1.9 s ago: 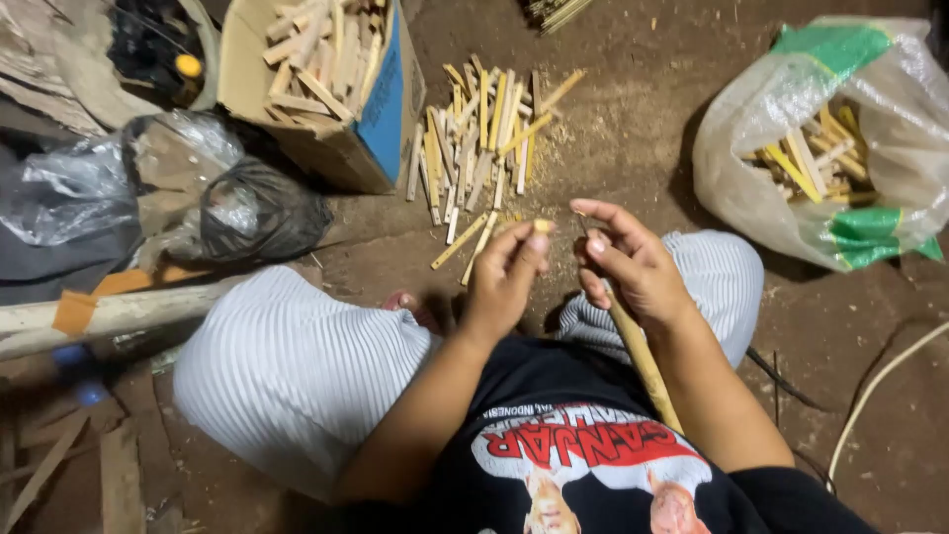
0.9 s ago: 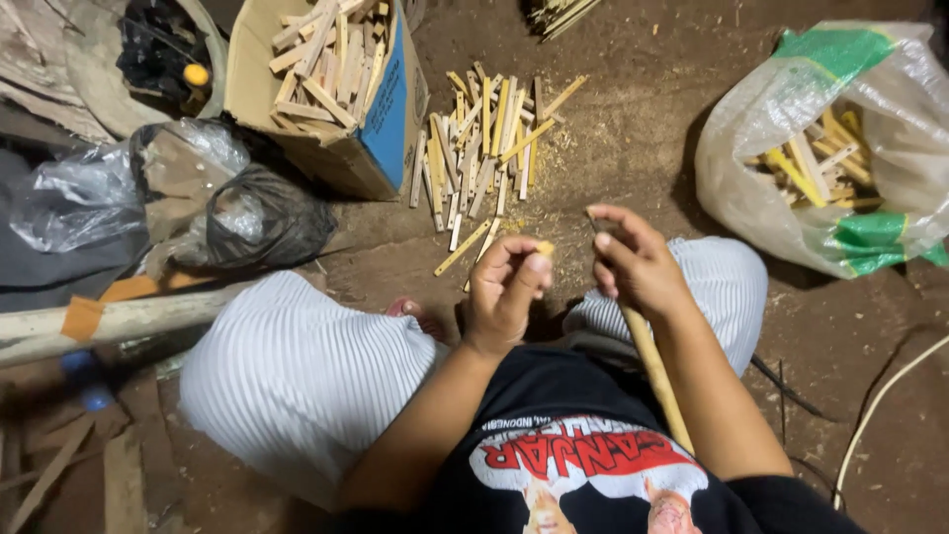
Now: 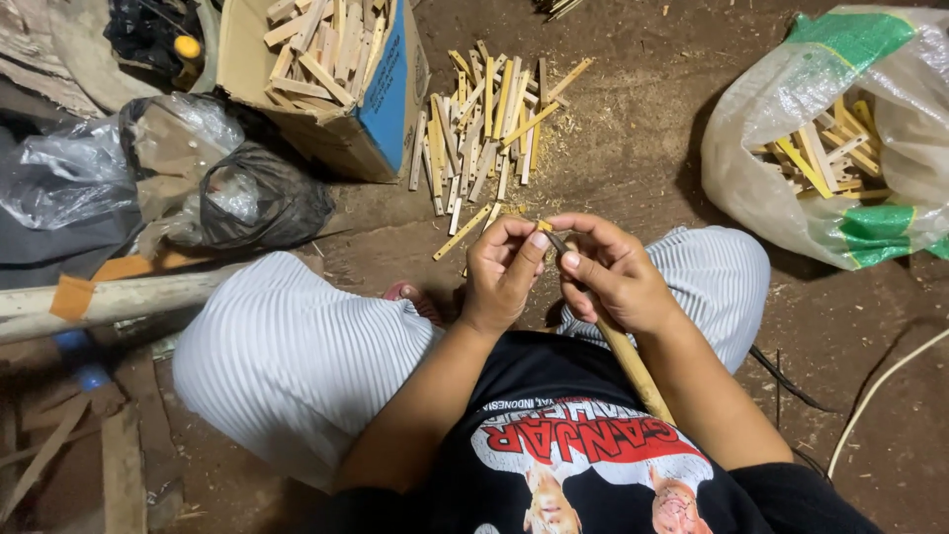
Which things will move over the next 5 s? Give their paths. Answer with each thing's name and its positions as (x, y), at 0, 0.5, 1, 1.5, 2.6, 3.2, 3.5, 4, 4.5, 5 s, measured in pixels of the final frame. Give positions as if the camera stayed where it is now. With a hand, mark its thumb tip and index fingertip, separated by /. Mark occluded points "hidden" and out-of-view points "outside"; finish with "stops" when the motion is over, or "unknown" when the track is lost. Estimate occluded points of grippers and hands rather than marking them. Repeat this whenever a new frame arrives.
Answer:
knife with long bamboo handle: (617, 340) (638, 327) (615, 349) (615, 343) (613, 346) (631, 333) (719, 317) (769, 343) (648, 315) (611, 342)
short drilled wooden stick: (543, 228) (545, 284) (542, 240) (547, 229) (543, 238) (552, 252) (638, 211) (836, 181) stops
short drilled wooden stick: (488, 224) (488, 224) (488, 224) (488, 224) (488, 224) (488, 224) (495, 218) (501, 213) (564, 198) (531, 227)
left hand: (539, 237)/(539, 238) (551, 248)/(553, 252) (543, 248)/(540, 249) (541, 235)/(553, 235) (532, 240)/(543, 259) (561, 256)/(570, 258) (565, 200)/(560, 197) (500, 234)/(488, 226) (560, 220)/(556, 197) (532, 255)/(533, 226)
right hand: (565, 261)/(552, 224) (598, 235)/(583, 202) (567, 271)/(554, 236) (572, 267)/(559, 223) (566, 273)/(556, 227) (565, 250)/(564, 234) (711, 196)/(715, 183) (768, 234)/(773, 209) (598, 229)/(587, 193) (551, 258)/(541, 222)

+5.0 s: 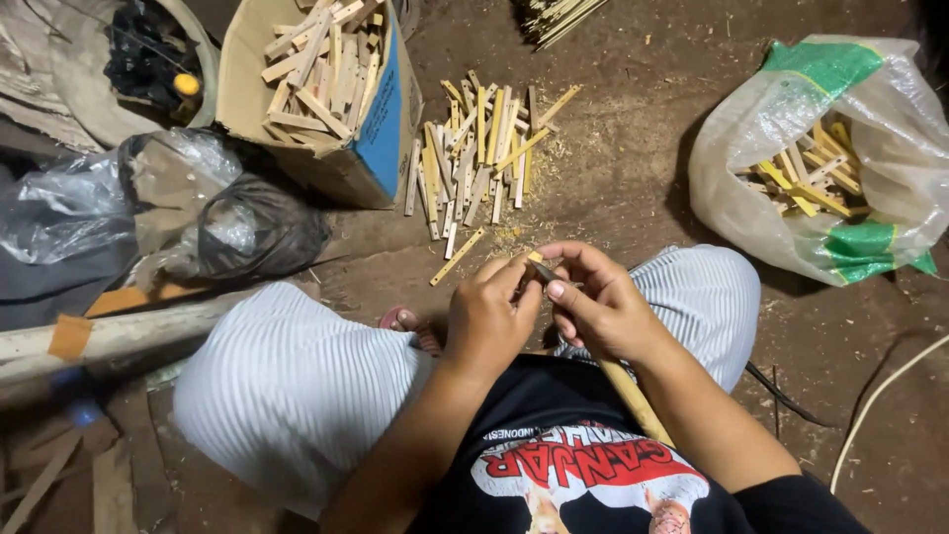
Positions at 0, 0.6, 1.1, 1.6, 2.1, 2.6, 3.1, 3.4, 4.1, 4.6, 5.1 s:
knife with long bamboo handle: (612, 368) (616, 375) (626, 376) (614, 381) (630, 361) (615, 374) (620, 374) (614, 375) (657, 360) (622, 364) (613, 367)
short drilled wooden stick: (532, 260) (542, 264) (541, 260) (542, 268) (543, 267) (542, 264) (539, 269) (537, 267) (562, 296) (545, 251) (545, 255)
left hand: (533, 284)/(533, 255) (538, 288)/(539, 263) (536, 272)/(544, 251) (540, 279)/(535, 273) (540, 275)/(549, 271) (536, 269)/(545, 272) (524, 268)/(543, 277) (523, 269)/(538, 281) (531, 300)/(558, 250) (546, 268)/(541, 243) (541, 274)/(543, 262)
right hand: (552, 287)/(540, 251) (560, 293)/(546, 260) (579, 294)/(568, 249) (563, 306)/(549, 267) (591, 271)/(580, 239) (565, 300)/(553, 261) (570, 296)/(557, 250) (561, 297)/(545, 262) (606, 265)/(603, 235) (568, 275)/(561, 240) (558, 284)/(552, 247)

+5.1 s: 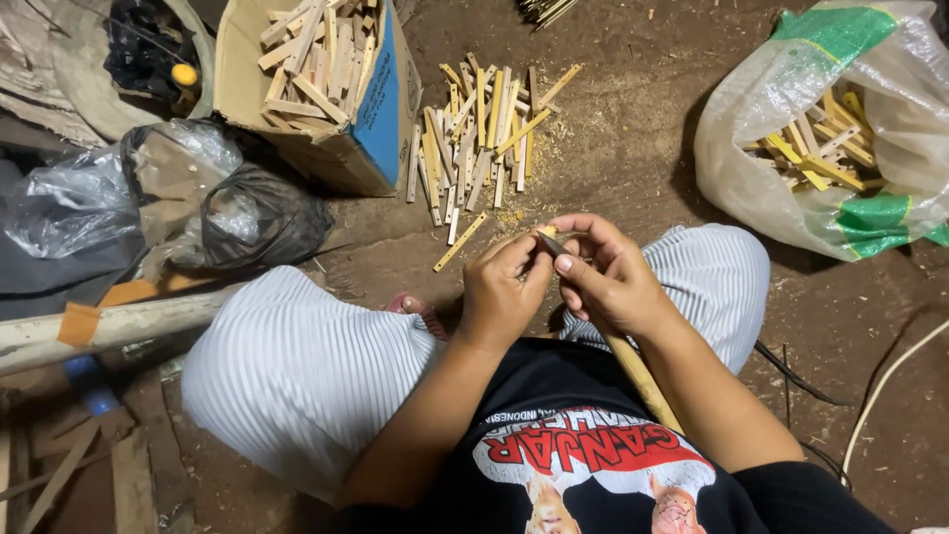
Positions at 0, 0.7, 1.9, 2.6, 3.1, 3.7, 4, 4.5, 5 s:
knife with long bamboo handle: (617, 343) (621, 342) (615, 347) (617, 344) (621, 339) (629, 334) (742, 333) (759, 310) (688, 282)
short drilled wooden stick: (546, 233) (547, 231) (551, 238) (537, 238) (536, 247) (530, 240) (700, 185) (840, 148) (840, 148)
short drilled yellow wooden stick: (522, 131) (522, 131) (522, 131) (522, 131) (522, 131) (522, 131) (522, 131) (522, 131) (540, 117)
left hand: (542, 252)/(543, 239) (546, 243)/(546, 227) (540, 251)/(538, 242) (517, 242)/(537, 245) (515, 248)/(540, 261) (486, 193)/(504, 191) (432, 311)/(408, 312) (495, 219)/(470, 229) (531, 133)/(532, 138)
right hand: (559, 261)/(552, 224) (572, 264)/(563, 222) (563, 271)/(552, 231) (566, 269)/(552, 228) (566, 252)/(550, 224) (560, 270)/(567, 221) (717, 216)/(737, 183) (752, 190)/(759, 157) (666, 202)/(659, 180)

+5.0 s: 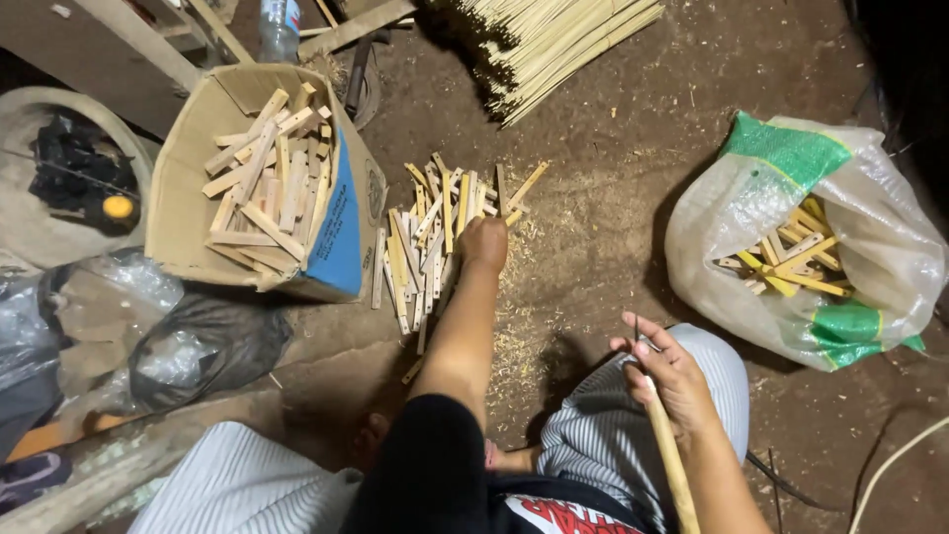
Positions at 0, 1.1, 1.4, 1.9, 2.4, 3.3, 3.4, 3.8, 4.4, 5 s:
knife with long bamboo handle: (666, 438) outside outside outside outside outside outside outside (614, 515) outside
short drilled yellow wooden stick: (507, 221) (496, 454) (487, 464) (491, 452) (491, 443) (492, 431) (497, 437) (496, 441) (491, 467) (488, 453)
left hand: (499, 236)/(500, 240) (494, 470)/(489, 437) (490, 477)/(483, 449) (499, 464)/(489, 436) (495, 451)/(490, 429) (479, 439)/(485, 420) (482, 441)/(491, 421) (492, 444)/(496, 432) (492, 470)/(496, 453) (479, 454)/(493, 444)
right hand: (638, 348)/(629, 316) (521, 482)/(507, 430) (519, 486)/(501, 438) (535, 454)/(515, 420) (524, 487)/(506, 431) (530, 468)/(517, 413) (519, 478)/(507, 423) (518, 486)/(501, 439) (564, 411)/(550, 374) (516, 479)/(499, 429)

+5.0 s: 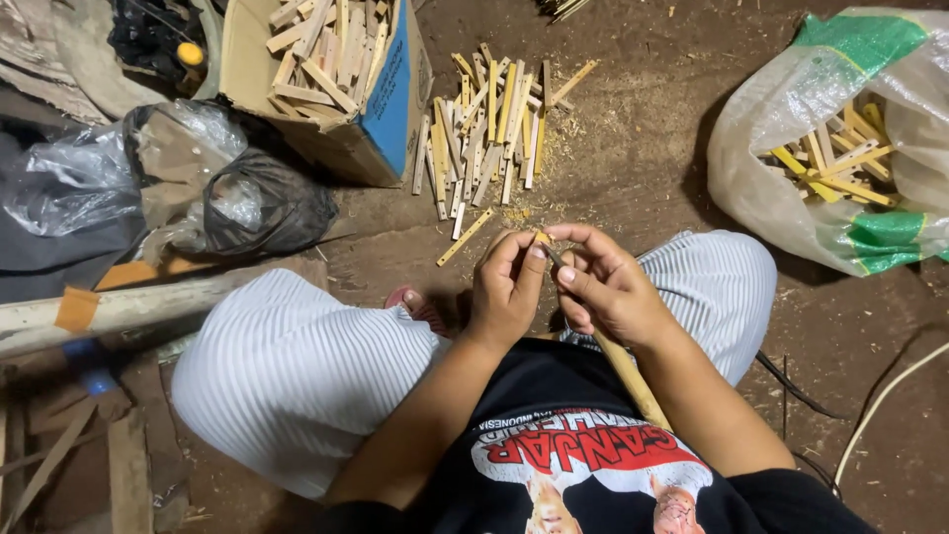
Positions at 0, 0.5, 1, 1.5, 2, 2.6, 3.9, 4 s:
knife with long bamboo handle: (612, 349) (614, 349) (621, 344) (634, 341) (618, 352) (610, 357) (619, 355) (619, 355)
short drilled yellow wooden stick: (541, 239) (544, 242) (541, 249) (551, 263) (545, 253) (507, 273) (548, 239) (549, 238)
left hand: (531, 243)/(544, 242) (538, 245)/(551, 250) (538, 249)/(545, 242) (551, 269)/(548, 264) (532, 250)/(543, 258) (438, 223)/(481, 243) (542, 263)/(547, 234) (541, 263)/(546, 234)
right hand: (562, 274)/(548, 234) (564, 275)/(551, 237) (578, 265)/(568, 223) (587, 250)/(572, 221) (569, 275)/(556, 240) (549, 287)/(539, 259) (562, 272)/(555, 233) (561, 272)/(554, 233)

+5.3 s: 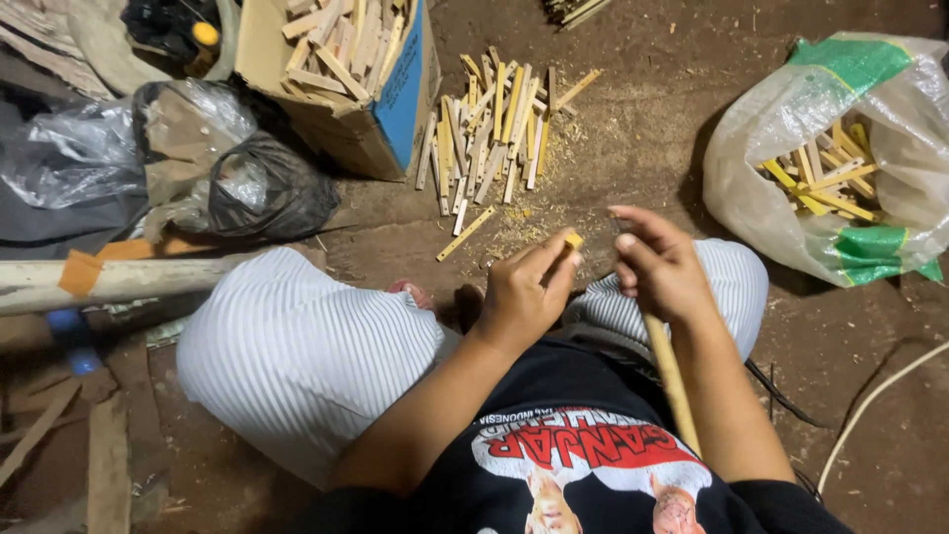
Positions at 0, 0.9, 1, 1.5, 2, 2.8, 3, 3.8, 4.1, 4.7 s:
knife with long bamboo handle: (660, 341) (642, 339) (641, 338) (629, 349) (634, 343) (643, 346) (667, 346) (822, 311) (710, 360) (675, 345)
short drilled yellow wooden stick: (572, 242) (585, 259) (572, 247) (569, 245) (571, 240) (575, 233) (594, 264) (835, 178) (852, 196) (852, 196)
left hand: (575, 260)/(574, 232) (590, 270)/(583, 255) (567, 254)/(573, 240) (567, 249)/(564, 240) (571, 242)/(563, 231) (571, 229)/(578, 230) (599, 247)/(613, 256) (609, 182)/(601, 166) (462, 210)/(450, 205) (477, 218)/(462, 211)
right hand: (622, 242)/(612, 211) (601, 251)/(589, 222) (611, 256)/(602, 222) (588, 275)/(580, 232) (597, 268)/(590, 226) (602, 264)/(594, 227) (635, 246)/(630, 218) (918, 191)/(913, 194) (695, 235)/(692, 218) (651, 238)/(639, 220)

